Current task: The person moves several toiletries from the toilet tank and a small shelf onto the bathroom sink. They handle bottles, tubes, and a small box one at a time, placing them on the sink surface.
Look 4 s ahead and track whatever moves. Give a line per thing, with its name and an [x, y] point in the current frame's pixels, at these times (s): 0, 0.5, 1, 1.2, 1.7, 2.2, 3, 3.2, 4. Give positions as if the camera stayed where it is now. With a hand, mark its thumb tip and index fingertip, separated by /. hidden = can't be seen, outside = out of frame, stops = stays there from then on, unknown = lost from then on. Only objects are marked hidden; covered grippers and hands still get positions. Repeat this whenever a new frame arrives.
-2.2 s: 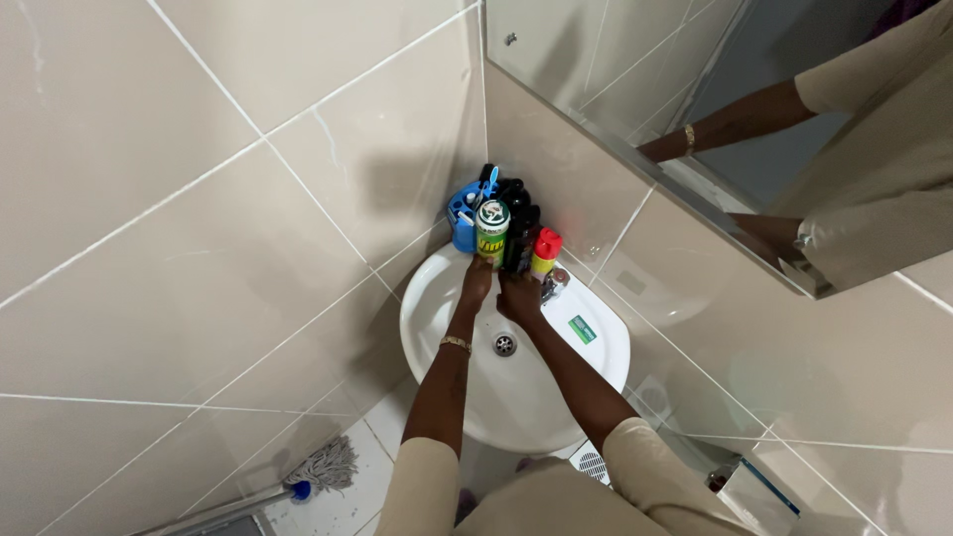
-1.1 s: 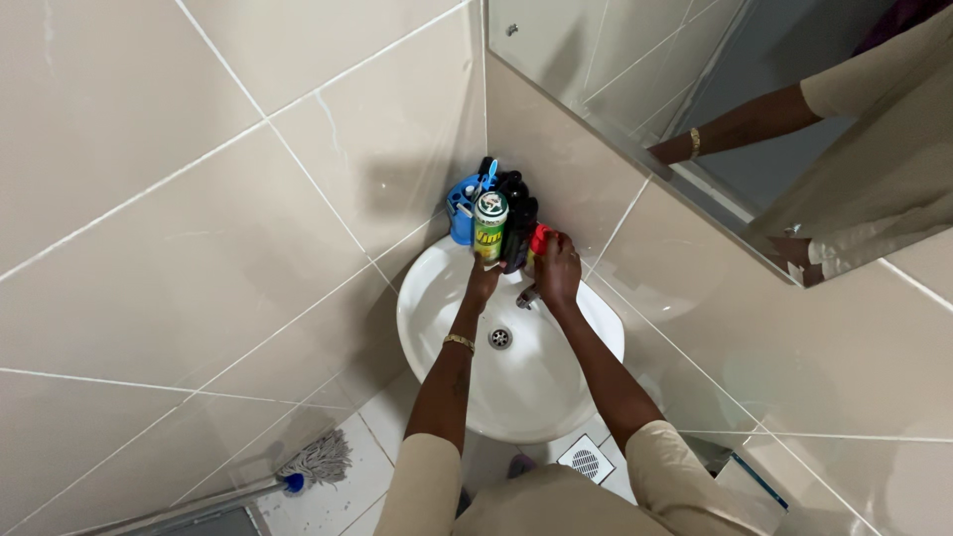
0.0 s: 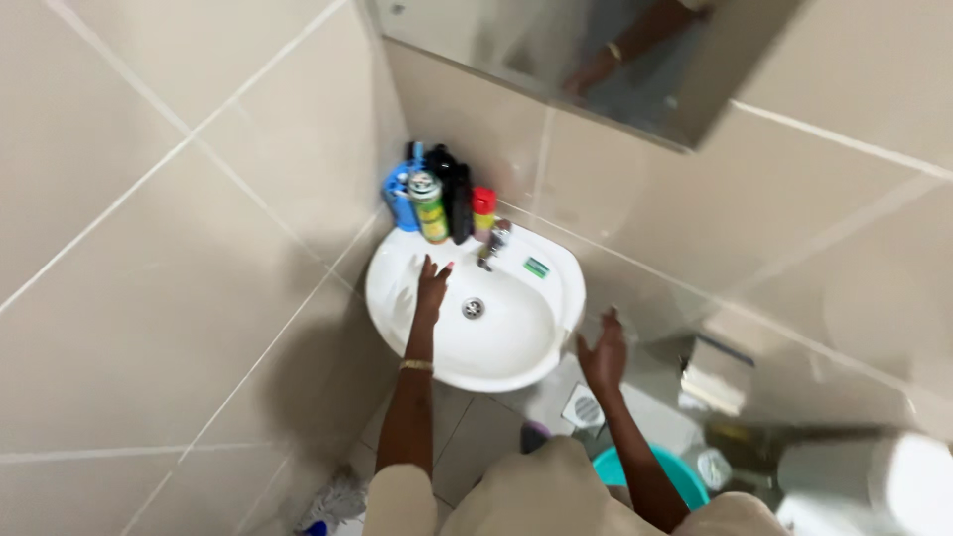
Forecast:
left hand: [454, 261]/[427, 250] [547, 345]/[552, 336] [694, 507]/[692, 496] outside outside outside outside outside outside
right hand: [579, 333]/[605, 312] outside outside outside outside outside outside outside outside

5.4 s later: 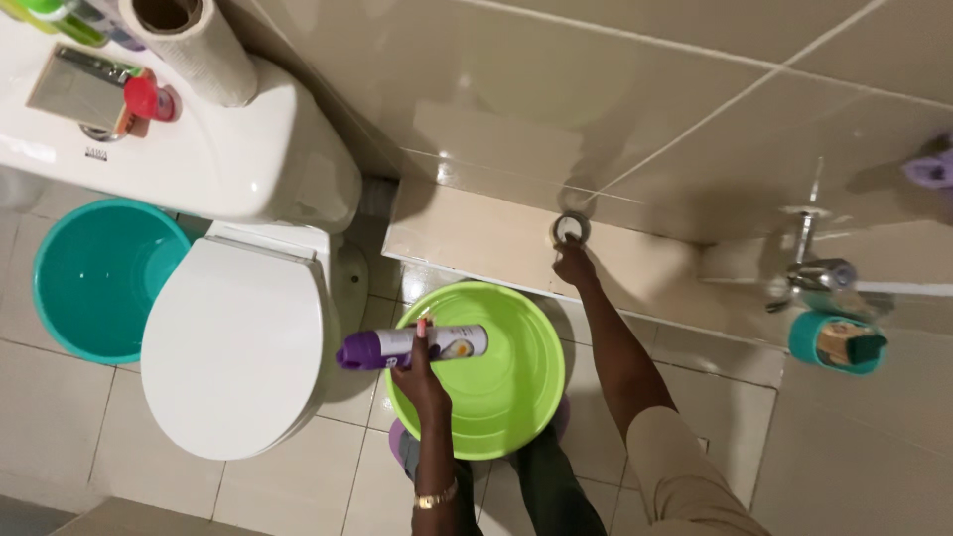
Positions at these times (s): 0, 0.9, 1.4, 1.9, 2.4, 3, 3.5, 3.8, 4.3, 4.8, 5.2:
purple air freshener spray can: [412, 347] [255, 515] outside outside outside outside outside outside outside outside outside
round gold tin: [569, 231] [223, 471] outside outside outside outside outside outside outside outside outside
left hand: [422, 326]/[418, 322] outside outside outside outside outside outside outside outside outside outside
right hand: [555, 254]/[553, 237] outside outside outside outside outside outside outside outside outside outside

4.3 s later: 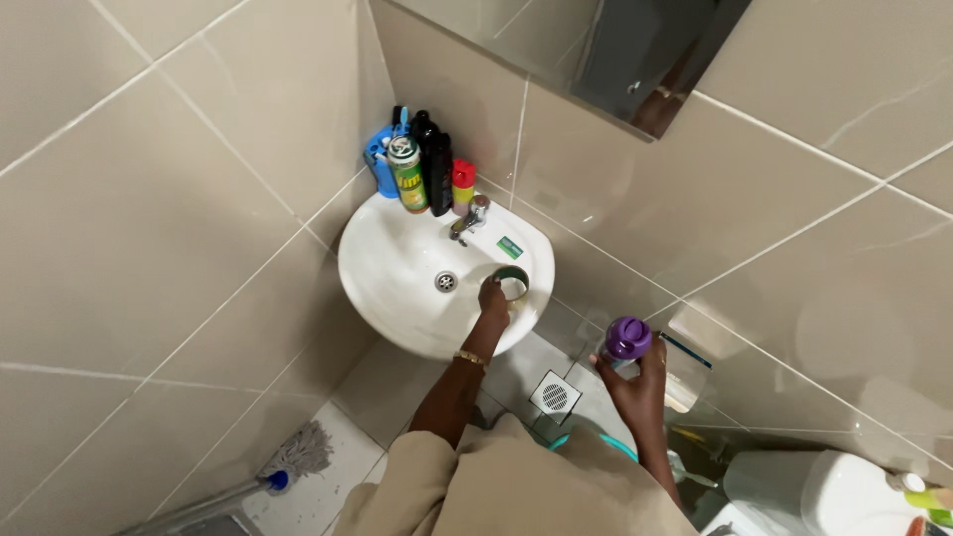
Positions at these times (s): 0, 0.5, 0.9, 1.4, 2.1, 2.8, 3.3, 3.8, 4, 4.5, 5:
purple air freshener spray can: [624, 345] [629, 355] [595, 301] [551, 214] [518, 205] [522, 200] [522, 197] [522, 200] [521, 201] [509, 203] [509, 203]
round gold tin: [509, 286] [508, 247] [512, 243] [517, 244] [508, 243] [516, 238] [521, 234] [521, 237] [519, 239] [513, 233] [503, 231]
left hand: [496, 272]/[495, 267] [494, 229]/[479, 240] [492, 208]/[475, 245] [493, 234]/[519, 245] [503, 225]/[514, 224] [499, 223]/[507, 227] [533, 216]/[501, 187] [527, 219]/[512, 201] [523, 224]/[504, 199] [513, 243]/[493, 217] [449, 275]/[446, 270]
right hand: [593, 360]/[621, 336] [598, 362]/[626, 341] [566, 305]/[590, 284] [528, 224]/[547, 203] [504, 212]/[525, 189] [526, 228]/[555, 199] [548, 268]/[571, 248] [516, 294]/[519, 281] [523, 303]/[528, 288] [542, 331]/[549, 316] [611, 399]/[619, 390]

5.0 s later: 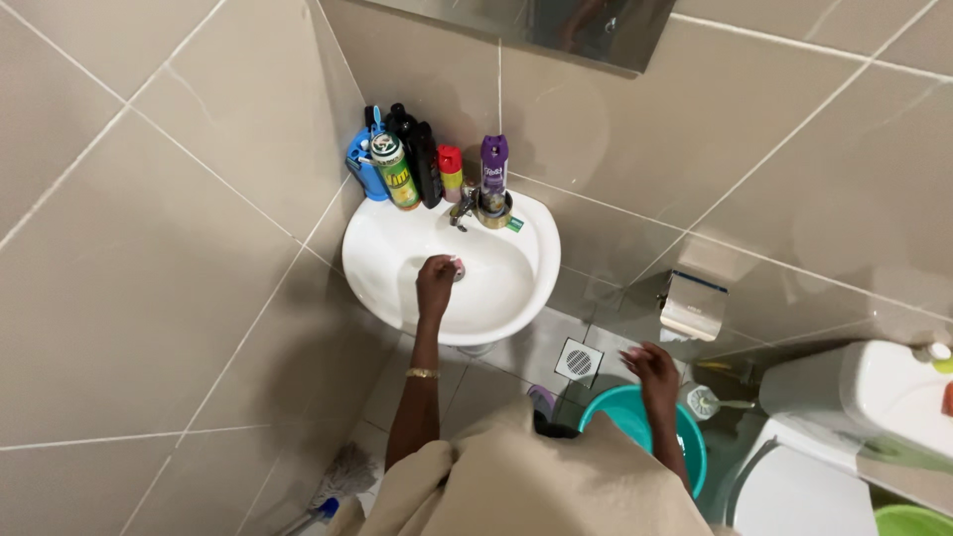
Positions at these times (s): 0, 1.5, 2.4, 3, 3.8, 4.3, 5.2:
small rectangular orange-edged mirror: hidden outside outside outside outside outside [932, 418]
metal nail clippers: hidden outside outside outside outside outside [938, 408]
left hand: [455, 264]/[451, 259] outside outside outside outside outside outside
right hand: [637, 351]/[642, 341] outside outside outside outside outside outside

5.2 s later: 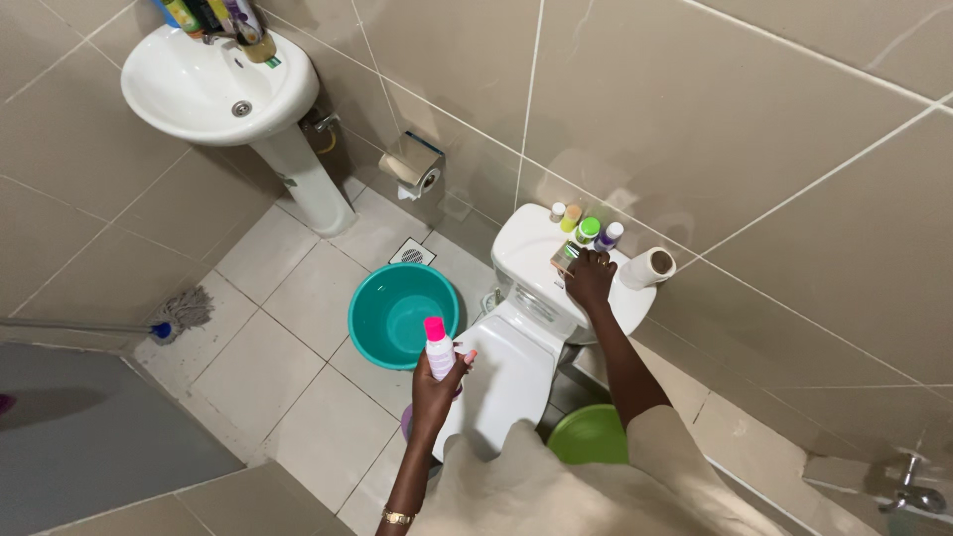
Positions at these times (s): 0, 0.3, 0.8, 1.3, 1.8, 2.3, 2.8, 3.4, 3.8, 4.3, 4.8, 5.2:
white bottle with pink cap: [439, 348] [442, 348] [437, 353] [319, 297] [76, 233] [31, 164] outside outside outside outside outside outside
small rectangular orange-edged mirror: [567, 258] [556, 258] [545, 264] [430, 308] [240, 261] [231, 231] [181, 158] [129, 61] [150, 35] [179, 22] [219, 20] [255, 38]
metal nail clippers: [572, 249] [564, 249] [475, 248] [366, 246] [229, 245] [225, 233] [176, 155] [129, 63] [154, 39] [185, 26] [224, 21] [253, 53]
left hand: [470, 357]/[458, 346] [473, 357]/[461, 344] [468, 351]/[458, 343] [366, 297]/[387, 273] [158, 240]/[193, 230] [131, 176]/[169, 193] [87, 100]/[130, 117] [52, 14]/[69, 24] outside outside outside outside
right hand: [563, 271]/[580, 253] [554, 278]/[571, 251] [537, 280]/[551, 249] [401, 334]/[388, 288] [181, 279]/[159, 225] [157, 174]/[168, 174] [142, 58]/[154, 55] [213, 32]/[229, 16] [237, 6]/outside [243, 4]/outside outside outside

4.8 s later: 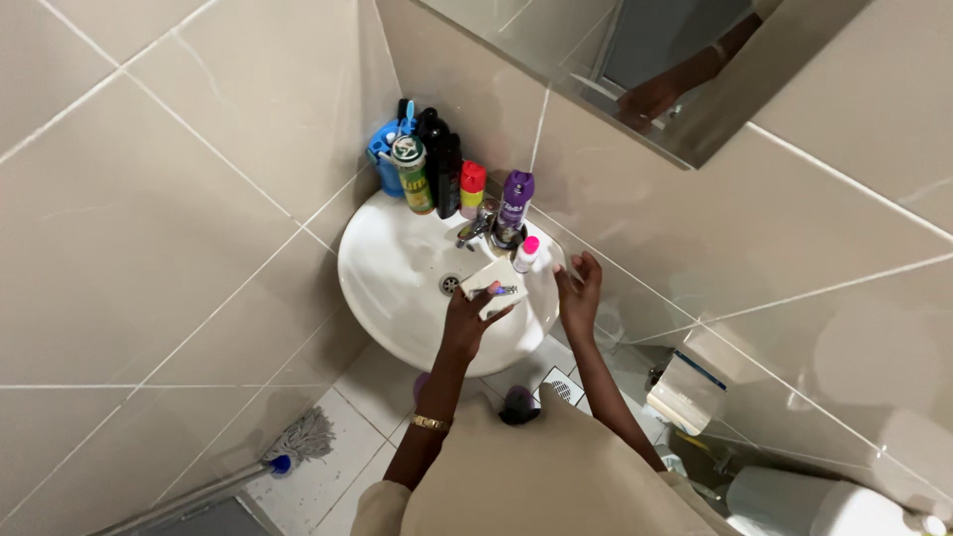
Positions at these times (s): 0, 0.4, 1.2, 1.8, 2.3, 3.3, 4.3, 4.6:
purple air freshener spray can: [514, 205] [514, 205] [514, 205] [514, 205] [514, 205] [514, 205] [503, 200] [479, 222]
small rectangular orange-edged mirror: [493, 287] [521, 297] [562, 248] [521, 219] [524, 216] [521, 222] [521, 221] [504, 220]
metal nail clippers: [502, 292] [516, 312] [495, 305] [468, 290] [465, 284] [477, 277] [479, 177] [452, 206]
left hand: [493, 289]/[485, 279] [507, 290]/[510, 285] [491, 286]/[499, 281] [470, 278]/[461, 259] [467, 274]/[452, 261] [475, 262]/[476, 260] [527, 195]/[497, 181] [501, 218]/[474, 204]
right hand: [556, 269]/[581, 254] [543, 293]/[543, 294] [567, 261]/[573, 260] [527, 231]/[535, 229] [522, 228]/[534, 233] [526, 234]/[525, 229] [520, 229]/[517, 214] [516, 230]/[514, 212]

